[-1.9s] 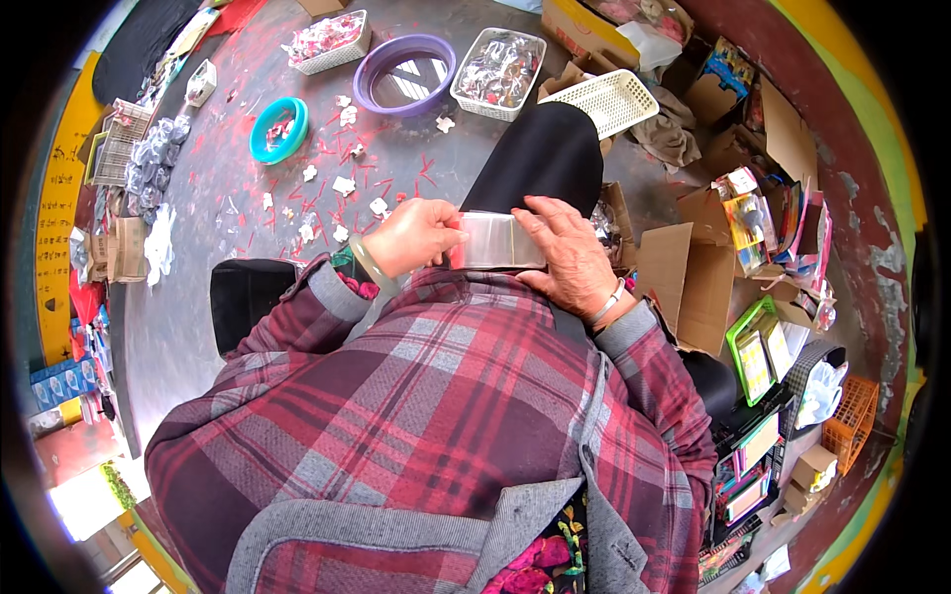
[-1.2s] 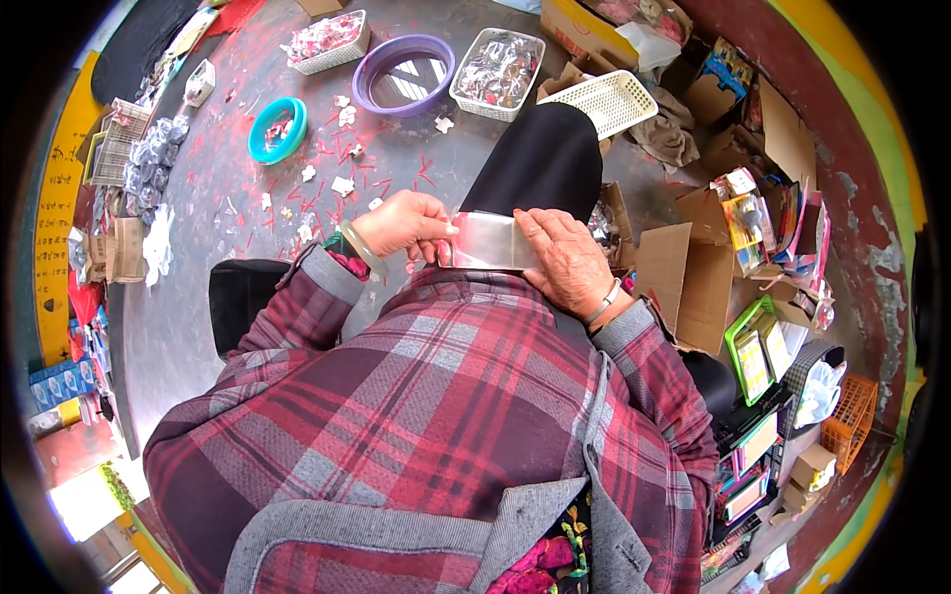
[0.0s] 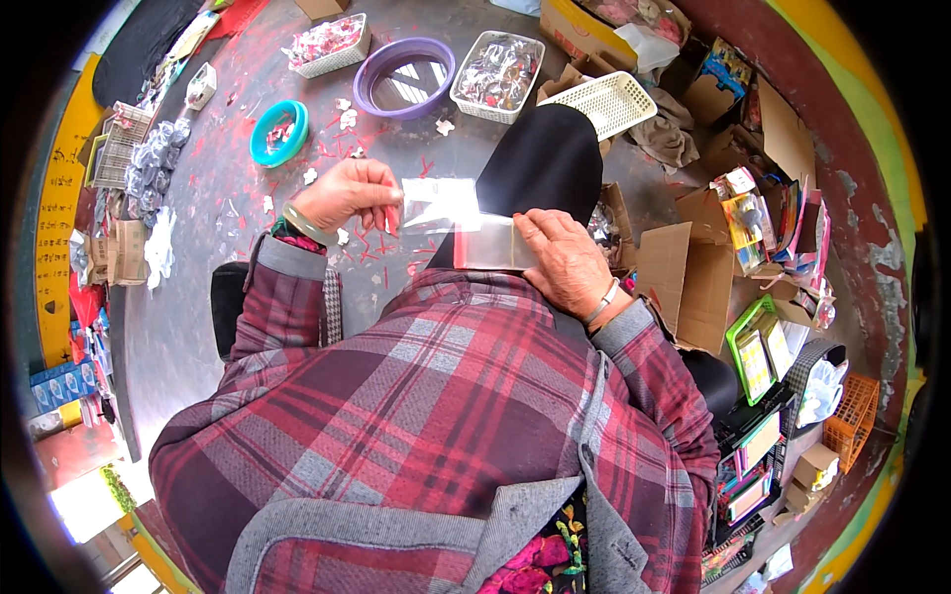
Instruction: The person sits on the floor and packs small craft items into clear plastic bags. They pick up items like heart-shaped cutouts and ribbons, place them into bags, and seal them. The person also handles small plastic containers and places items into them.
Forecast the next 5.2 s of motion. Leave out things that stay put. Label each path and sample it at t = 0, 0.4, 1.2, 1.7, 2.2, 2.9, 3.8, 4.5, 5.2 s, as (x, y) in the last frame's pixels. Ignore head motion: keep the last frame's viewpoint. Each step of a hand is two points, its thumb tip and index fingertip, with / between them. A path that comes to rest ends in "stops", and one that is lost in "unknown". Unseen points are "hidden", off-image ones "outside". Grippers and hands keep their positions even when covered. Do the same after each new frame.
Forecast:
clear plastic bag with red strip: (438, 205) (549, 196) (644, 275) (648, 279) (642, 288) (639, 294) (634, 291) (627, 289) (637, 287)
left hand: (398, 190)/(394, 201) (498, 184)/(495, 197) (646, 248)/(639, 247) (646, 250)/(649, 252) (643, 257)/(642, 262) (648, 281)/(640, 278) (634, 287)/(626, 278) (623, 270)/(622, 260) (652, 278)/(651, 257)
right hand: (536, 265)/(523, 217) (561, 248)/(559, 203) (662, 273)/(648, 268) (670, 284)/(657, 282) (670, 287)/(656, 287) (658, 292)/(645, 291) (661, 289)/(660, 281) (634, 305)/(637, 303) (652, 295)/(657, 303)

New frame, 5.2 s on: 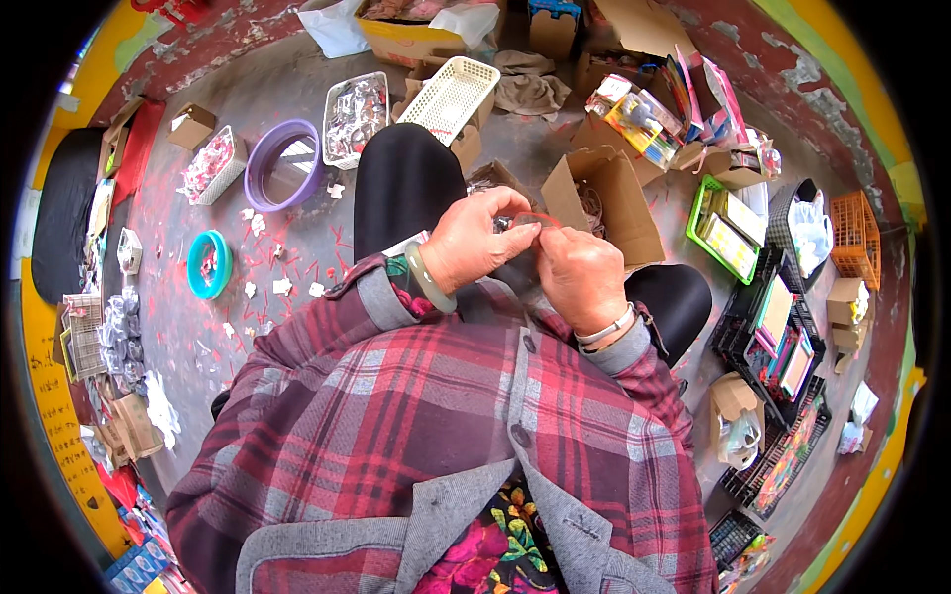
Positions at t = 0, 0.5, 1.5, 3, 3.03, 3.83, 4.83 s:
clear plastic bag with red strip: (525, 247) (517, 241) (504, 231) (517, 244) (517, 244) (541, 266) (530, 287)
heart-shaped card with pink hair accessories: hidden hidden hidden (621, 224) (627, 231) (614, 230) (569, 225)
lavender elastic hair ties: hidden hidden hidden (636, 213) (642, 219) (630, 217) (587, 225)
left hand: (532, 230)/(527, 211) (522, 221)/(529, 226) (496, 213)/(510, 213) (511, 237)/(520, 240) (512, 239)/(522, 241) (539, 254)/(558, 249) (551, 230)/(557, 240)
right hand: (542, 245)/(551, 250) (526, 255)/(531, 255) (594, 218)/(596, 218) (655, 203)/(646, 205) (660, 203)/(650, 204) (653, 212)/(633, 203) (631, 223)/(607, 228)

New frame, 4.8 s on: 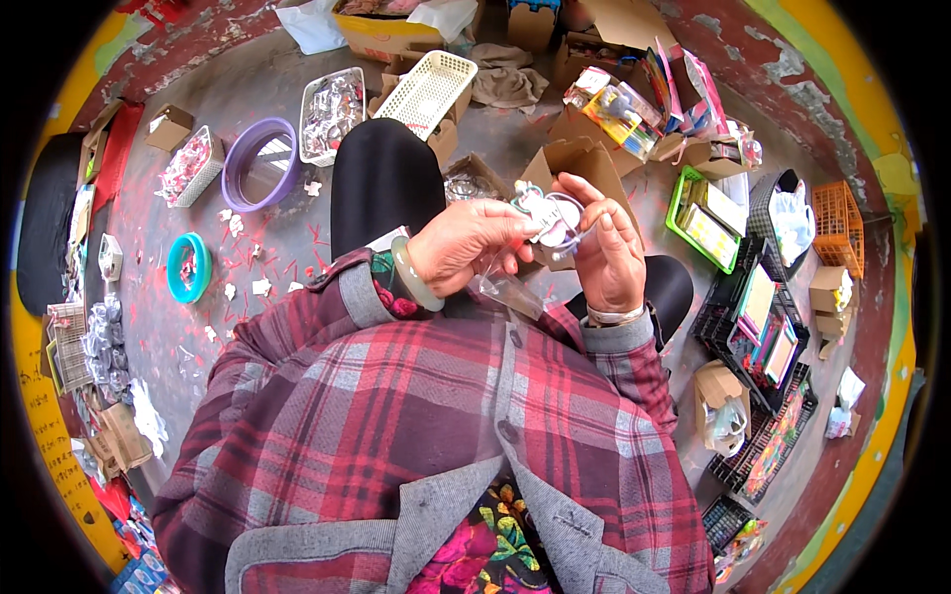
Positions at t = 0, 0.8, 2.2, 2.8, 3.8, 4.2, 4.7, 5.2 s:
clear plastic bag with red strip: (508, 282) (490, 277) (484, 281) (488, 277) (498, 272) (497, 272) (488, 289) (489, 284)
heart-shaped card with pink hair accessories: (547, 218) (530, 219) (548, 213) (538, 213) (549, 242) (548, 244) (546, 228) (543, 226)
lavender elastic hair ties: (565, 218) (575, 233) (574, 281) (572, 279) hidden hidden (580, 287) (563, 290)
black hair clips: hidden hidden (533, 209) (529, 208) (537, 230) (540, 239) (537, 224) (536, 224)
left hand: (529, 224)/(535, 233) (518, 226)/(516, 235) (515, 218)/(519, 229) (510, 212)/(517, 221) (502, 239)/(526, 221) (506, 240)/(530, 222) (520, 225)/(518, 237) (519, 223)/(516, 230)
right hand: (610, 215)/(585, 220) (579, 236)/(580, 220) (570, 219)/(556, 233) (568, 218)/(555, 226) (567, 253)/(586, 220) (568, 257)/(575, 236) (585, 216)/(566, 225) (551, 240)/(545, 248)

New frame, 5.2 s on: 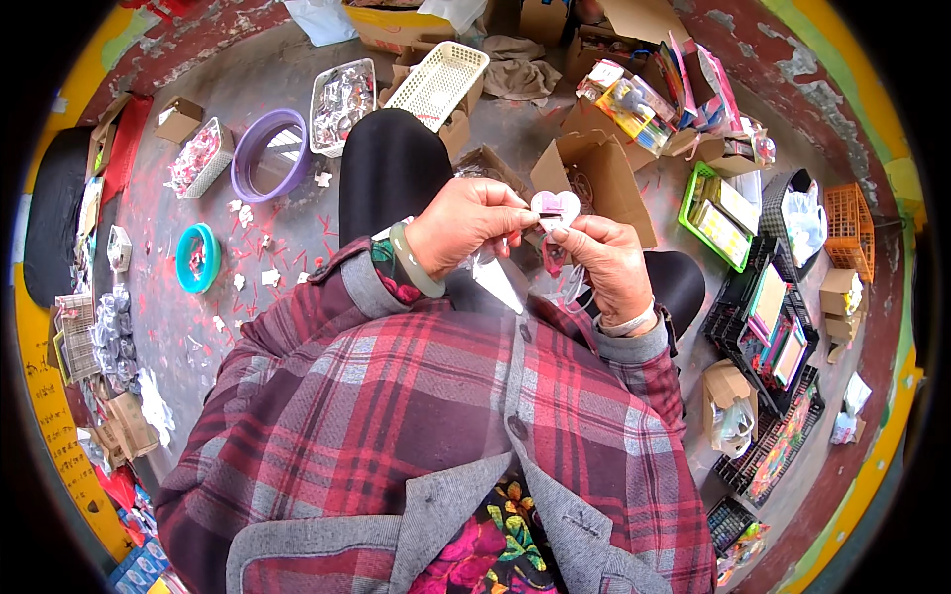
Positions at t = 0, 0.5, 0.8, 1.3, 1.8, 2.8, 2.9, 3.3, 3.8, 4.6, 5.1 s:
clear plastic bag with red strip: (498, 276) (487, 246) (399, 182) hidden hidden hidden hidden hidden (317, 100) (434, 152) (485, 183)
heart-shaped card with pink hair accessories: (554, 218) (602, 198) (605, 208) (595, 210) (580, 206) (576, 224) (577, 224) (572, 235) (568, 226) (584, 222) (593, 219)
lavender elastic hair ties: (574, 284) (607, 276) (610, 280) (605, 276) (595, 264) (590, 279) (590, 278) (585, 294) (580, 285) (591, 289) (597, 286)
black hair clips: (547, 217) (530, 176) (432, 90) (302, 155) (311, 200) (380, 73) (388, 62) (457, 88) stops
left hand: (529, 214)/(527, 221) (505, 176)/(512, 189) (385, 106)/(406, 112) (289, 169)/(297, 168) (300, 213)/(305, 214) (358, 96)/(360, 108) (368, 65)/(372, 78) (348, 39)/(372, 50) (322, 105)/(336, 90) (410, 137)/(433, 133) (461, 161)/(479, 166)
right hand: (562, 233)/(555, 240) (608, 212)/(596, 215) (610, 216)/(600, 224) (602, 214)/(596, 222) (586, 212)/(583, 216) (585, 227)/(583, 241) (586, 227)/(583, 240) (578, 238)/(576, 243) (576, 230)/(571, 241) (591, 231)/(582, 229) (601, 225)/(586, 222)

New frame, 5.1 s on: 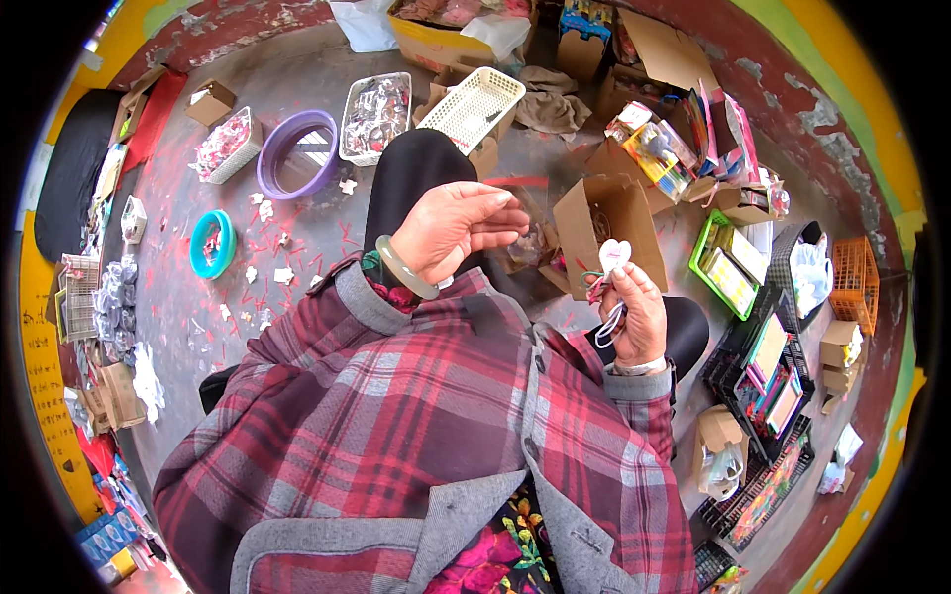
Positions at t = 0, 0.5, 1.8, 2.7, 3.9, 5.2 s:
clear plastic bag with red strip: (517, 217) (520, 240) (542, 272) (549, 278) (545, 277) (547, 270)
heart-shaped card with pink hair accessories: (612, 261) (592, 269) (564, 254) hidden (574, 270) (558, 256)
left hand: (498, 193)/(513, 199) (513, 212)/(526, 219) (535, 248)/(547, 238) (545, 260)/(564, 257) (543, 265)/(560, 262) (540, 236)/(564, 246)
right hand: (619, 268)/(605, 263) (606, 278)/(594, 263) (585, 277)/(586, 263) (581, 276)/(580, 276) (594, 256)/(572, 252) (583, 275)/(585, 244)

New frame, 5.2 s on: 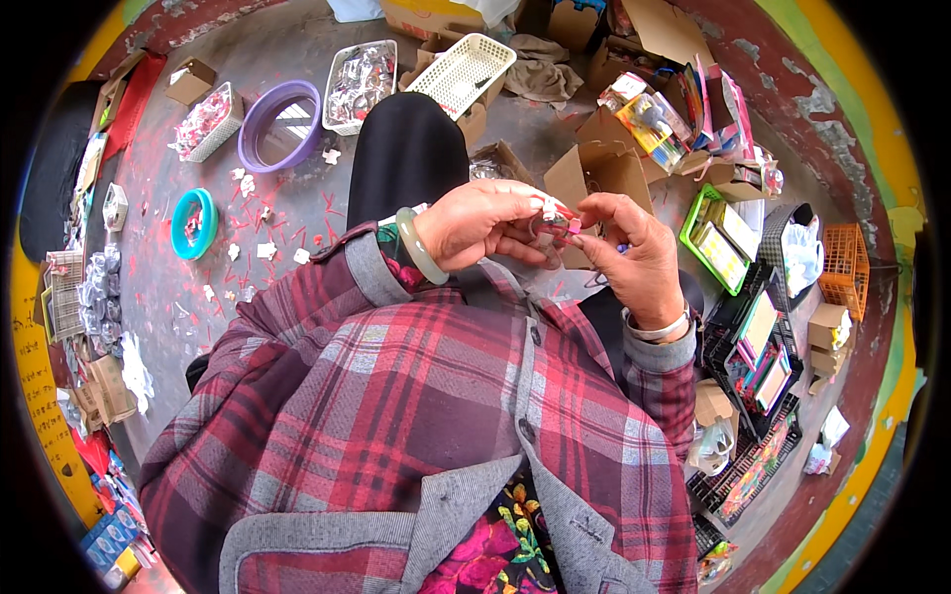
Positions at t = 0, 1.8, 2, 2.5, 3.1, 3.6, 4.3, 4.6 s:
clear plastic bag with red strip: (544, 235) (544, 236) (545, 236) (542, 236) (543, 232) (559, 235) (543, 202) (537, 198)
heart-shaped card with pink hair accessories: (556, 220) (544, 236) (545, 235) (541, 239) (542, 237) (562, 232) (544, 208) (539, 203)
lavender elastic hair ties: (599, 278) (599, 302) (600, 303) (600, 300) (599, 295) (596, 287) (625, 245) (623, 213)
left hand: (536, 199)/(561, 210) (541, 193)/(565, 206) (541, 191)/(565, 202) (543, 194)/(567, 208) (537, 182)/(563, 196) (556, 238)/(566, 212) (531, 189)/(549, 198) (520, 182)/(543, 190)
right hand: (582, 241)/(584, 208) (572, 266)/(568, 221) (577, 265)/(575, 222) (567, 266)/(556, 226) (584, 229)/(580, 222) (601, 215)/(588, 221) (662, 195)/(628, 198) (663, 198)/(643, 194)

